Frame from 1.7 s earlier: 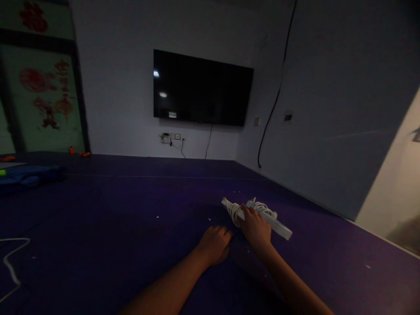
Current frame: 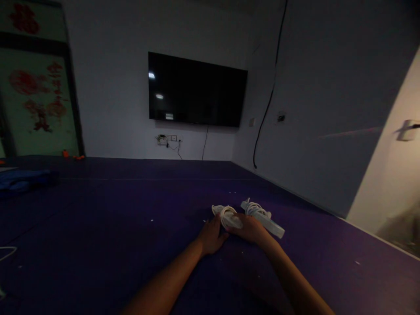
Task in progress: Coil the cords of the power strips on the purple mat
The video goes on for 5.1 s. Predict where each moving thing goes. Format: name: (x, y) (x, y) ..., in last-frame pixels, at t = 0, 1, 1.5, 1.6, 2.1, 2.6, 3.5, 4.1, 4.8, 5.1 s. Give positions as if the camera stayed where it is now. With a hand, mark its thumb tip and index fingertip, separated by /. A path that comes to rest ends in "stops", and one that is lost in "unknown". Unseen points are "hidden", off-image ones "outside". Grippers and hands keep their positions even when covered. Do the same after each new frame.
white power strip with rounded corners: (228, 219) (239, 220) stops
left hand: (228, 237)/(225, 215) (185, 253)/(191, 229) (175, 267)/(186, 249) (177, 266)/(185, 252) (177, 268)/(186, 251) (176, 266)/(182, 238) (172, 262)/(174, 228) stops
right hand: (230, 228)/(234, 215) (194, 224)/(190, 209) (170, 265)/(163, 241) (172, 263)/(164, 241) (175, 264)/(166, 242) (178, 259)/(172, 233) (179, 260)/(174, 230) stops

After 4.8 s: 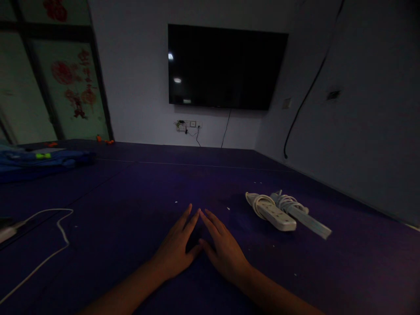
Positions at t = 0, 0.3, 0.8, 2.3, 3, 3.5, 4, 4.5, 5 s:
left hand: (199, 244)/(199, 212) (199, 245)/(199, 211) (203, 261)/(199, 212) (205, 263)/(207, 220) (209, 264)/(208, 221) (209, 263)/(208, 222) (208, 261)/(207, 222) (205, 257)/(207, 222) (205, 255)/(206, 222)

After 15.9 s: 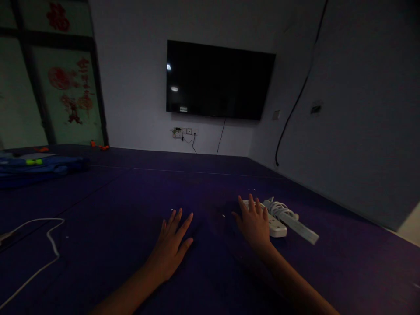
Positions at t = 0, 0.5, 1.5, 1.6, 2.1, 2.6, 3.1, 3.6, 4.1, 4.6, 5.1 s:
white power strip with rounded corners: (267, 220) (267, 220) (263, 217) (263, 217) (232, 171) (209, 167) (201, 173) (213, 162) (224, 156) (217, 163) (218, 164)
left hand: (190, 238)/(192, 215) (195, 214)/(197, 193) (147, 140)/(156, 144) (148, 142)/(156, 146) (177, 148)/(182, 153) (198, 166)/(198, 165) (184, 156)/(183, 159) (145, 144)/(144, 151) (123, 131)/(122, 137) (129, 130)/(125, 136) (117, 147)/(119, 153)
right hand: (235, 213)/(239, 199) (247, 217)/(251, 197) (249, 215)/(254, 205) (249, 213)/(255, 204) (225, 163)/(232, 156) (216, 143)/(200, 153) (193, 180)/(207, 149) (211, 181)/(212, 140) (223, 172)/(227, 145) (219, 171)/(214, 165) (221, 171)/(217, 160)

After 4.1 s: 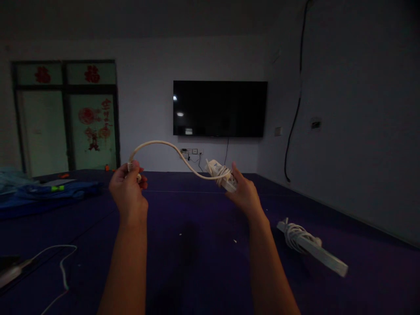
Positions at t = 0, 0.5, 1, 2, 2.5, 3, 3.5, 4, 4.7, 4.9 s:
white power strip with rounded corners: (225, 179) (219, 186) (221, 186) (242, 170) (232, 172) (228, 171) (216, 174) (214, 179) (223, 176) (228, 176)
left hand: (139, 161)/(137, 166) (144, 161)/(140, 165) (132, 173)/(133, 179) (185, 209)/(182, 208) (186, 223)/(184, 218) unknown
right hand: (229, 193)/(230, 165) (225, 192)/(220, 186) (226, 193)/(221, 181) (246, 176)/(247, 168) (237, 177)/(237, 169) (234, 177)/(233, 168) (225, 180)/(222, 170) (223, 184)/(218, 177) (233, 182)/(228, 173) (237, 181)/(233, 173)

